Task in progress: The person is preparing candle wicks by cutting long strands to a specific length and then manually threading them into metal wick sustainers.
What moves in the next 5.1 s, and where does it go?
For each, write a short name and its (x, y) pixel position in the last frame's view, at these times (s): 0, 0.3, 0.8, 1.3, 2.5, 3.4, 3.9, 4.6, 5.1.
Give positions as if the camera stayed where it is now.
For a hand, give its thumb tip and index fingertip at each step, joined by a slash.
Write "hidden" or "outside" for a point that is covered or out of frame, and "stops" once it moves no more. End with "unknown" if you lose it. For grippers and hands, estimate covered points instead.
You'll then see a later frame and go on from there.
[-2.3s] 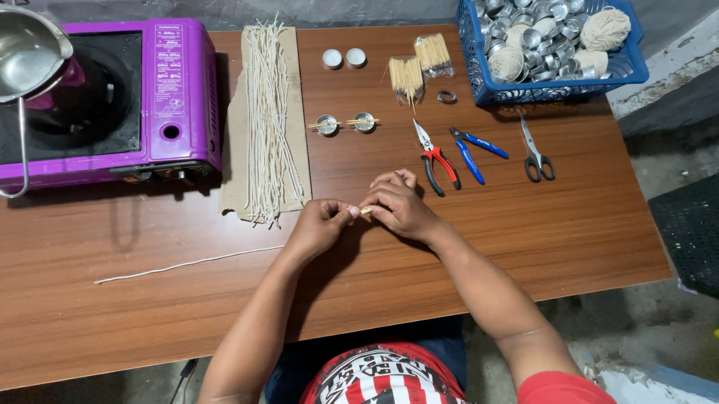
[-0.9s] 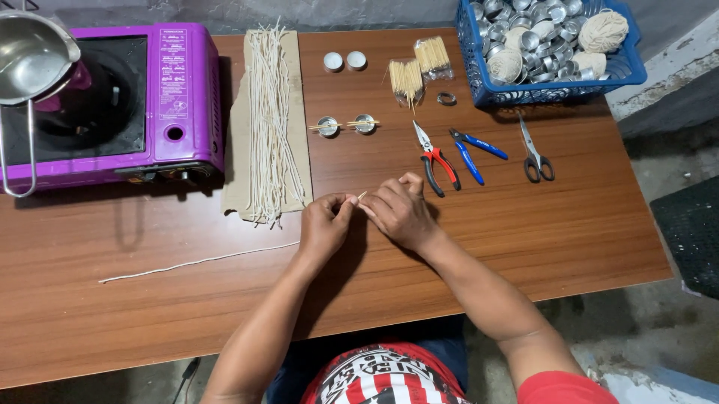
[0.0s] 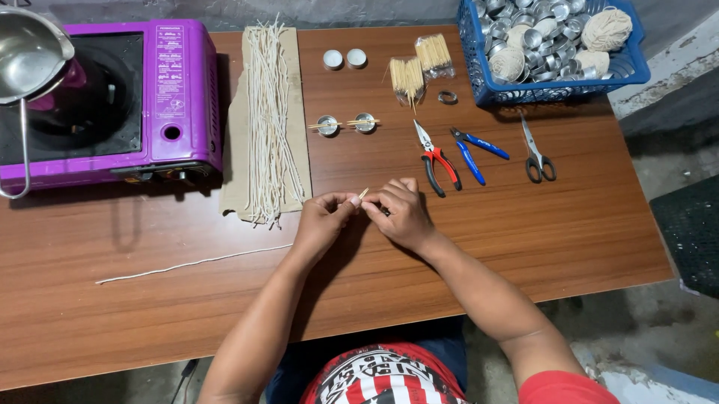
wooden toothpick pair: (361, 196) (361, 197) (361, 192) (356, 186) (350, 180) stops
blue-handled wire cutters: (472, 147) (472, 147) (472, 147) (462, 142) (445, 150) (380, 208) stops
thin wire piece: hidden hidden hidden (375, 206) (372, 199) (368, 183) stops
left hand: (358, 200)/(358, 199) (357, 200)/(361, 201) (353, 192)/(355, 195) (353, 191)/(354, 190) (346, 185)/(346, 181) (351, 184)/(353, 180) stops
right hand: (360, 203)/(364, 203) (360, 204)/(362, 203) (364, 201)/(365, 198) (449, 154)/(470, 142) (451, 146)/(444, 164) (378, 194)/(388, 218) (375, 196)/(384, 219) stops

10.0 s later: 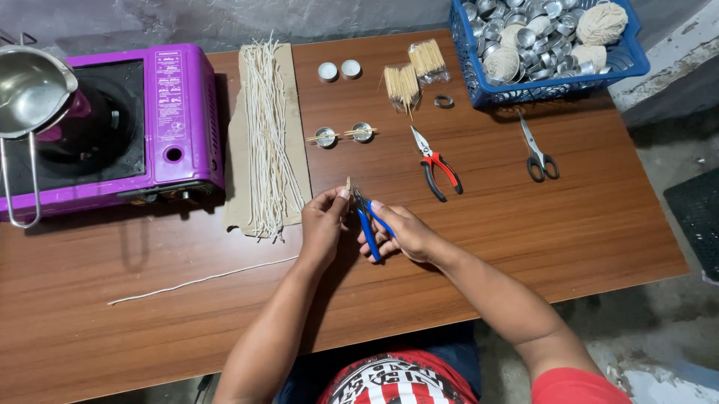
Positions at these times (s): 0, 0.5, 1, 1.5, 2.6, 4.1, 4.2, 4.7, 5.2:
wooden toothpick pair: (347, 186) (348, 187) (355, 189) (349, 188) (355, 193) (366, 201) stops
blue-handled wire cutters: (368, 220) (370, 218) (370, 205) (417, 179) (466, 150) (473, 161) stops
left hand: (347, 191)/(350, 189) (347, 192)/(350, 191) (354, 193)/(354, 190) (348, 196)/(351, 192) (352, 200)/(356, 198) (360, 205)/(358, 197) stops
right hand: (371, 199)/(380, 230) (371, 197)/(378, 229) (374, 211)/(380, 230) (418, 167)/(415, 193) (458, 157)/(478, 150) (379, 196)/(375, 196) (379, 197)/(375, 196) (371, 203)/(370, 198) (371, 204)/(372, 201)

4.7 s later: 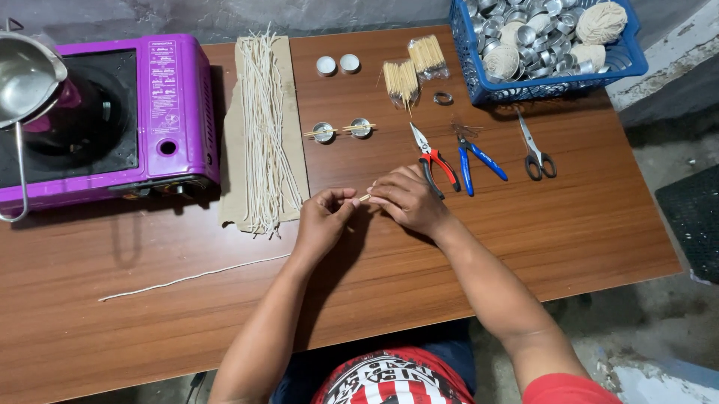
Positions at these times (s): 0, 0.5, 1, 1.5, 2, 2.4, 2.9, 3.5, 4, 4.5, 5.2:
wooden toothpick pair: (363, 199) (365, 198) (364, 200) (366, 209) (367, 212) (369, 206) (369, 208) (368, 196) (367, 193) (354, 177) (352, 177)
red and black needle-nose pliers: (431, 157) (431, 157) (431, 157) (431, 157) (431, 157) (431, 157) (431, 157) (431, 157) (429, 155) (418, 179) (387, 203)
left hand: (359, 202)/(354, 195) (357, 200)/(352, 193) (358, 201)/(352, 196) (357, 209)/(355, 202) (360, 214)/(358, 206) (356, 208)/(354, 201) (359, 210)/(357, 203) (357, 201)/(357, 194) (356, 201)/(355, 191) (348, 184)/(343, 175) (347, 184)/(341, 176)
right hand: (371, 198)/(369, 194) (371, 199)/(372, 196) (369, 202)/(374, 199) (371, 210)/(376, 208) (373, 212)/(382, 217) (373, 209)/(373, 205) (374, 209)/(375, 208) (408, 176)/(416, 163) (423, 168)/(440, 167) (418, 176)/(416, 189) (390, 204)/(385, 217)

